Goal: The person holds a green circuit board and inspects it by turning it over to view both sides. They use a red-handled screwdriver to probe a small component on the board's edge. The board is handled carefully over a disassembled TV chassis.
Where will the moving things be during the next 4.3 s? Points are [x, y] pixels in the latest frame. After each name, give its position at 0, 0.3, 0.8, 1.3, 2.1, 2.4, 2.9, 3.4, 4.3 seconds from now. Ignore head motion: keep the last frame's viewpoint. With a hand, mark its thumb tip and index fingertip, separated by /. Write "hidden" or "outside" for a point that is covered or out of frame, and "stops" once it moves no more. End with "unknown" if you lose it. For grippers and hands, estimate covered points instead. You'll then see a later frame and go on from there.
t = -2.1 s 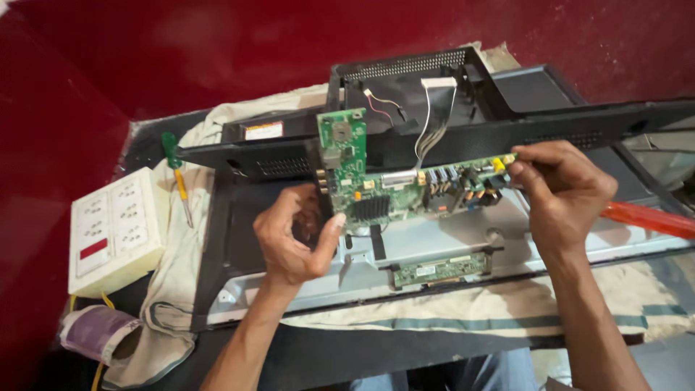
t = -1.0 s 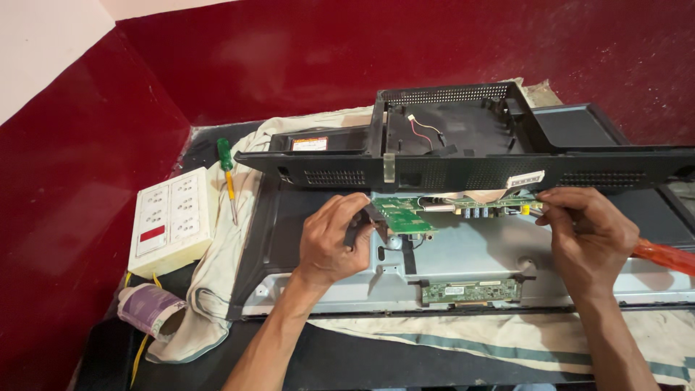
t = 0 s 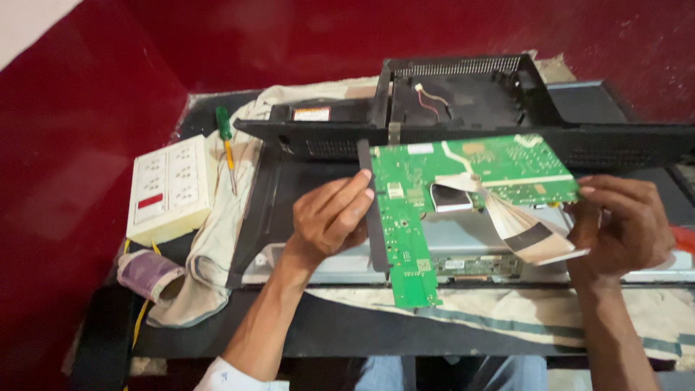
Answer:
green L-shaped circuit board with ribbon cable: [462, 177] [446, 171] [442, 165] [437, 165] [434, 162] [427, 164] [427, 164] stops
left hand: [364, 199]/[365, 189] [360, 194]/[361, 187] [364, 189]/[360, 191] [359, 188]/[354, 190] [359, 188]/[354, 192] [357, 188]/[350, 194] [357, 189]/[351, 193] [355, 191]/[349, 195] [351, 192]/[345, 197]
right hand: [588, 186]/[589, 195] [568, 182]/[563, 196] [563, 181]/[555, 193] [562, 190]/[549, 193] [554, 185]/[542, 193] [544, 182]/[534, 193] [544, 183]/[533, 195] stops

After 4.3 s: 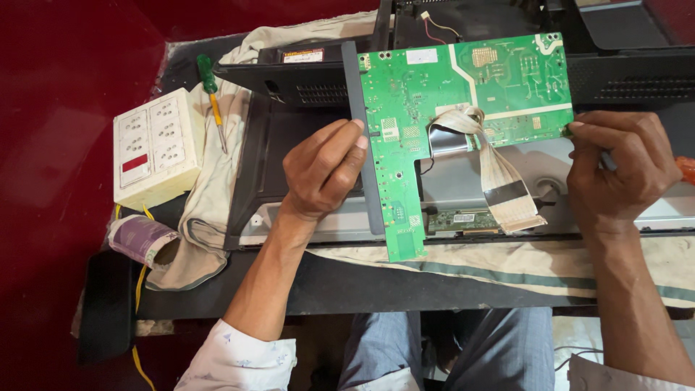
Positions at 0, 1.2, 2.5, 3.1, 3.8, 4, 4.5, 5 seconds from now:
green L-shaped circuit board with ribbon cable: [454, 105] [465, 111] [462, 132] [464, 135] [457, 137] stops
right hand: [590, 124]/[579, 137] [611, 119]/[609, 136] [586, 44]/[594, 24] [576, 49]/[575, 39] [569, 56]/[564, 52] stops

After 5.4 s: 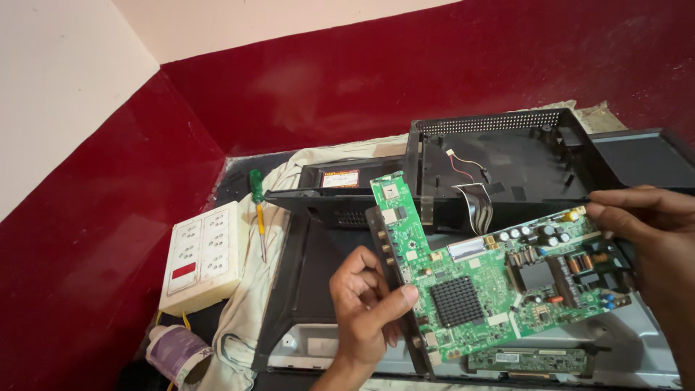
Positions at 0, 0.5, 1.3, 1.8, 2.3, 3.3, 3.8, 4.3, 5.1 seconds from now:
green L-shaped circuit board with ribbon cable: [489, 282] [487, 280] [484, 274] [486, 275] [483, 278] [465, 260] [450, 268] [451, 273] [450, 278]
left hand: [409, 287]/[392, 282] [410, 288]/[391, 279] [413, 286]/[393, 273] [416, 289]/[396, 275] [416, 291]/[396, 280] [381, 298]/[363, 277] [359, 305]/[344, 282] [357, 315]/[344, 294] [352, 320]/[337, 296]
right hand: [595, 207]/[591, 200] [594, 207]/[593, 197] [593, 207]/[594, 197] [590, 205]/[591, 195] [586, 208]/[585, 202] [575, 217]/[574, 209] [565, 235]/[562, 234] [557, 241]/[558, 241] [570, 240]/[569, 249]

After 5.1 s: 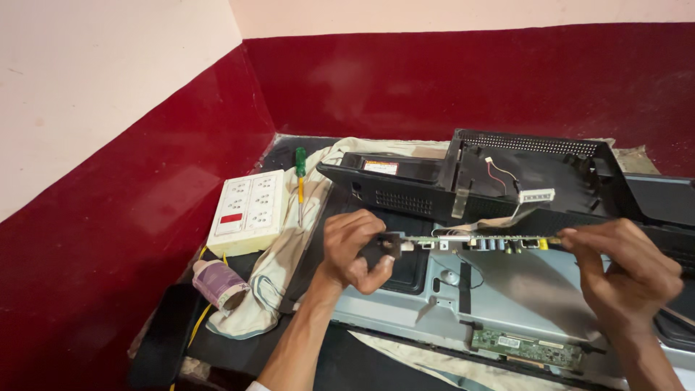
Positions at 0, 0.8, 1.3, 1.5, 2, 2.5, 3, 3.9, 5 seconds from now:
green L-shaped circuit board with ribbon cable: [469, 239] [486, 204] [470, 196] stops
left hand: [385, 255]/[378, 231] [403, 225]/[406, 218] [402, 219]/[401, 216] [402, 217]/[401, 214] [403, 216]/[399, 214] [404, 217]/[399, 216] [404, 219]/[399, 219] stops
right hand: [575, 230]/[572, 236] [610, 220]/[617, 217] [572, 216]/[587, 206] [574, 219]/[585, 205] [573, 220]/[581, 206] [572, 221]/[581, 208] [570, 219]/[579, 206] [564, 226]/[579, 209] [562, 218]/[571, 215]

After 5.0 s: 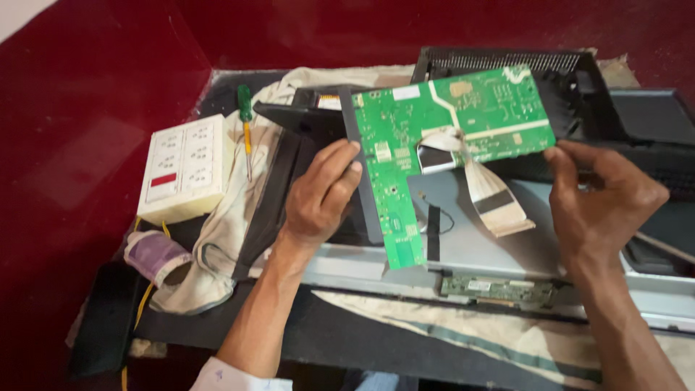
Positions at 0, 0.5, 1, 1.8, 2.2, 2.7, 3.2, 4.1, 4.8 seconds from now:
green L-shaped circuit board with ribbon cable: [443, 126] [444, 125] [460, 130] [490, 179] [468, 175] [466, 176] [463, 176] [452, 180] [449, 180]
left hand: [356, 167]/[356, 165] [357, 164]/[353, 163] [352, 169]/[346, 165] [374, 203]/[342, 158] [384, 180]/[370, 148] [386, 176]/[374, 145] [386, 176]/[374, 142] [372, 168]/[365, 138] [372, 168]/[365, 138]
right hand: [554, 147]/[565, 142] [552, 139]/[558, 137] [603, 148]/[607, 153] [654, 160]/[645, 174] [594, 137]/[595, 138] [590, 137]/[590, 140] [587, 138]/[589, 142] [572, 139]/[572, 140] [569, 140]/[570, 140]

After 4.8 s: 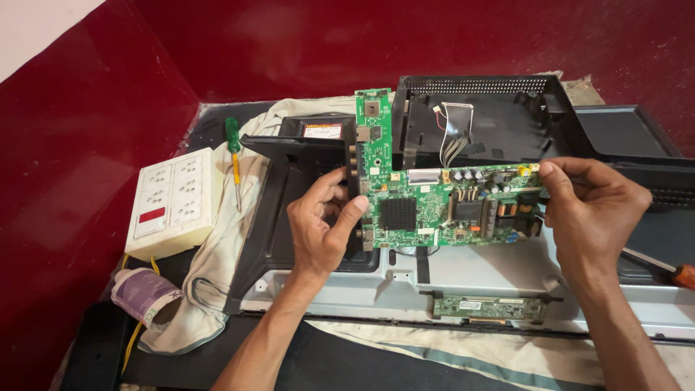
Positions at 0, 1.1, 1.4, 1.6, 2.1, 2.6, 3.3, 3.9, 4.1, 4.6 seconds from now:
right hand: [544, 163]/[545, 163] [551, 163]/[552, 166] [553, 162]/[552, 168] [552, 165]/[551, 169] [544, 163]/[544, 164] [543, 164]/[543, 166] [543, 164]/[541, 166] [537, 165]/[535, 169] stops

